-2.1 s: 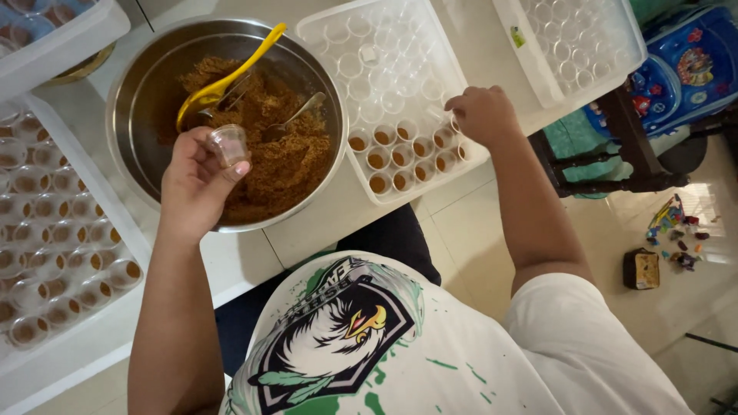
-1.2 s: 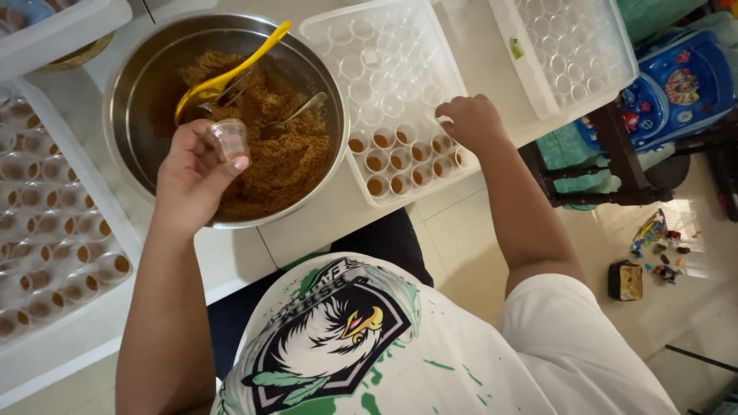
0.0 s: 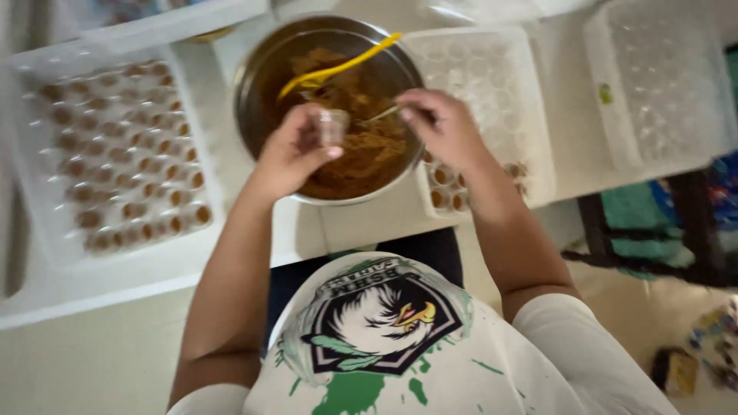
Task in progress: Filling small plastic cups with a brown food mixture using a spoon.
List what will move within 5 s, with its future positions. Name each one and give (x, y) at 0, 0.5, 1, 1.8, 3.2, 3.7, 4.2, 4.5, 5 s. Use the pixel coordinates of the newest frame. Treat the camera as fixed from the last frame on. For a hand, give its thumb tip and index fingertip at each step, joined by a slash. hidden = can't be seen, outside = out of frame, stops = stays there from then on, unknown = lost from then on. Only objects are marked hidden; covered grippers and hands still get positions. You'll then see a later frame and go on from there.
small clear plastic cup: (406, 106) (343, 88) (335, 115) (517, 144) hidden hidden hidden hidden hidden
small clear plastic cup: hidden hidden hidden hidden (530, 143) (401, 103) (350, 111) (353, 111) (361, 93)
left hand: (335, 153)/(327, 117) (339, 155)/(343, 130) (333, 137)/(338, 122) (322, 135)/(305, 133) (332, 140)/(329, 115) (343, 143)/(337, 112) (343, 140)/(334, 112) (340, 140)/(333, 104) (348, 142)/(342, 115)
right hand: (408, 105)/(406, 94) (363, 98)/(355, 88) (350, 130)/(342, 119) (525, 144)/(524, 138) (531, 142)/(535, 142) (417, 119)/(417, 112) (359, 121)/(363, 114) (361, 124)/(361, 120) (374, 101)/(372, 99)

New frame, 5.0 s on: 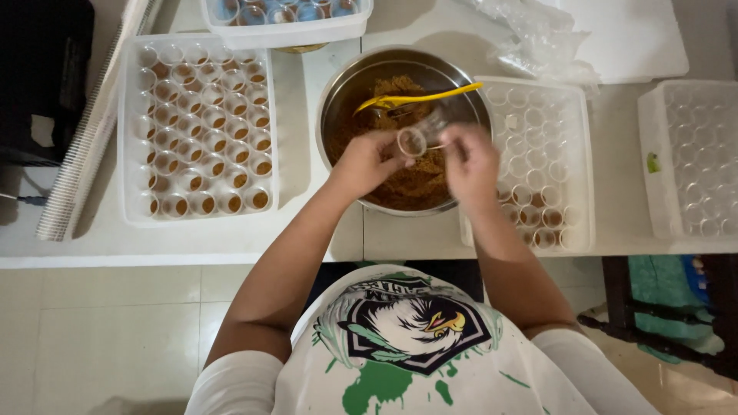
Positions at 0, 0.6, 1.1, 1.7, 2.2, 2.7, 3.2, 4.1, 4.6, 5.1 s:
metal spoon: hidden (435, 149) (438, 154) (458, 137) (462, 131) (453, 108) (449, 110) (458, 130) (463, 141) (463, 141)
crumb-smeared clear plastic cup: (409, 143) (383, 110) (383, 111) (388, 115) (390, 116) (400, 123) (399, 118) (402, 123) (404, 140) (405, 145)
small clear plastic cup: (432, 124) (395, 128) (395, 129) (401, 135) (403, 136) (410, 149) (407, 142) (394, 149) (402, 156) (403, 158)
left hand: (411, 165)/(410, 140) (404, 150)/(402, 133) (402, 150)/(402, 135) (407, 158)/(404, 142) (409, 160)/(404, 144) (412, 174)/(413, 152) (409, 169)/(413, 147) (397, 163)/(403, 152) (404, 173)/(406, 127) (407, 169)/(403, 132)
right hand: (443, 134)/(442, 132) (456, 140)/(453, 137) (449, 155)/(450, 154) (473, 135)/(472, 134) (476, 129)/(475, 129) (470, 105)/(473, 103) (472, 113)/(466, 110) (432, 136)/(414, 124) (405, 172)/(414, 146) (402, 174)/(410, 136)

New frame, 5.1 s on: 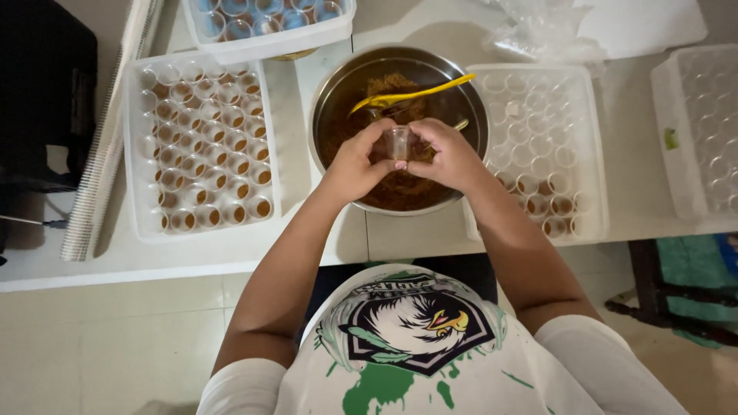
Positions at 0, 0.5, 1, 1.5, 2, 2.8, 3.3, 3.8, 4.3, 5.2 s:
metal spoon: (459, 126) (459, 126) (459, 126) (459, 126) (459, 126) (459, 126) (459, 126) (430, 144) (431, 142) (447, 121)
crumb-smeared clear plastic cup: (399, 139) (401, 141) (418, 117) (375, 121) (379, 121) (387, 126) (388, 137) (381, 115) (377, 111) (383, 118)
small clear plastic cup: (399, 153) (399, 156) (396, 143) (396, 134) (581, 194) (573, 187) hidden hidden hidden hidden
small clear plastic cup: hidden hidden hidden hidden (585, 167) (579, 163) (547, 124) (388, 139) (388, 133) (394, 145)
left hand: (403, 164)/(395, 126) (400, 166)/(398, 124) (401, 166)/(399, 139) (388, 158)/(392, 131) (381, 140)/(392, 130) (382, 141)/(379, 125) (390, 159)/(396, 131) (394, 163)/(396, 136) (395, 156)/(396, 131) (398, 169)/(402, 140)
right hand: (400, 169)/(404, 130) (400, 169)/(409, 132) (433, 127)/(429, 123) (415, 149)/(411, 137) (592, 175)/(591, 173) (571, 159)/(581, 156) (547, 118)/(549, 117) (444, 123)/(441, 119) (455, 142)/(442, 141) (473, 120)/(461, 119)

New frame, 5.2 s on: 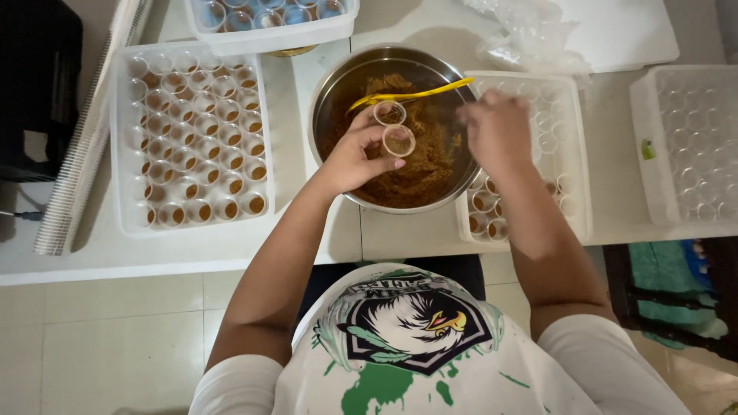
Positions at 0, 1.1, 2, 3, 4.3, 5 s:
crumb-smeared clear plastic cup: (389, 114) (396, 136) (396, 134) (374, 116) (373, 114) (397, 124)
small clear plastic cup: hidden hidden hidden hidden (534, 172) (420, 150)
left hand: (401, 165)/(406, 137) (398, 165)/(396, 119) (402, 161)/(399, 122) (392, 154)/(393, 128) (380, 137)/(389, 127) (412, 173)/(416, 143)
right hand: (474, 121)/(462, 119) (394, 168)/(407, 136) (394, 165)/(401, 130) (406, 144)/(405, 136) (530, 172)/(537, 170) (416, 137)/(419, 131)

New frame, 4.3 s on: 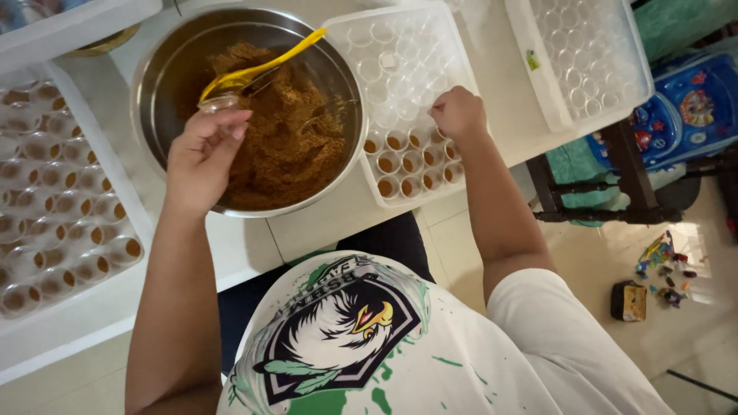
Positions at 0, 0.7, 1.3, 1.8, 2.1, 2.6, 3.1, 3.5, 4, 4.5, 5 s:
metal spoon: hidden hidden hidden (326, 117) (325, 103) (327, 95) (272, 94) (291, 86) (313, 76) (337, 87) (318, 128)
crumb-smeared clear plastic cup: (219, 108) (249, 113) (206, 101) (210, 101) (209, 100) (207, 101) (217, 105) (220, 102) (214, 99) (208, 94) (204, 92)
small clear plastic cup: (434, 112) (290, 133) (240, 117) (242, 118) (244, 120) (246, 119) (252, 120) (259, 125) (257, 124) (250, 124) (249, 115)
left hand: (240, 133)/(245, 118) (289, 163)/(281, 128) (262, 136)/(241, 111) (264, 139)/(242, 110) (265, 138)/(244, 111) (264, 137)/(243, 111) (269, 140)/(250, 114) (275, 144)/(252, 113) (272, 146)/(252, 109) (269, 146)/(247, 109) (266, 138)/(243, 103)
right hand: (429, 113)/(436, 109) (280, 121)/(281, 112) (338, 120)/(336, 124) (341, 114)/(336, 120) (329, 100)/(336, 102) (335, 95)/(342, 96) (282, 100)/(273, 97) (286, 111)/(276, 105) (319, 84)/(320, 78) (340, 83)/(344, 86) (333, 122)/(335, 126)

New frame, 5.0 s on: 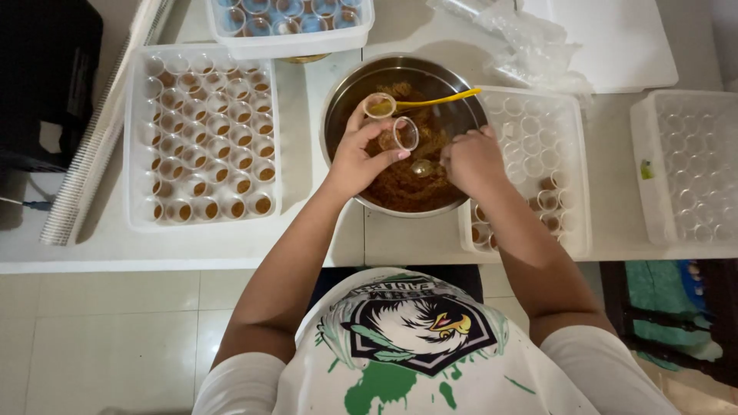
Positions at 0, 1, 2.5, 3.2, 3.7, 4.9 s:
metal spoon: (431, 166) (448, 111) (457, 141) stops
crumb-smeared clear plastic cup: (378, 107) (379, 112) (398, 144) (397, 146) (397, 142) (383, 123)
small clear plastic cup: (401, 135) (396, 137) (396, 157) (395, 158) (396, 155) (493, 135)
left hand: (406, 156)/(401, 125) (404, 157)/(401, 130) (398, 169)/(398, 129) (400, 166)/(394, 132) (400, 163)/(394, 127) (384, 148)/(394, 142)
right hand: (450, 165)/(450, 168) (460, 116)/(464, 117) (396, 173)/(407, 138) (394, 173)/(404, 149) (393, 170)/(401, 149) (503, 150)/(495, 142)

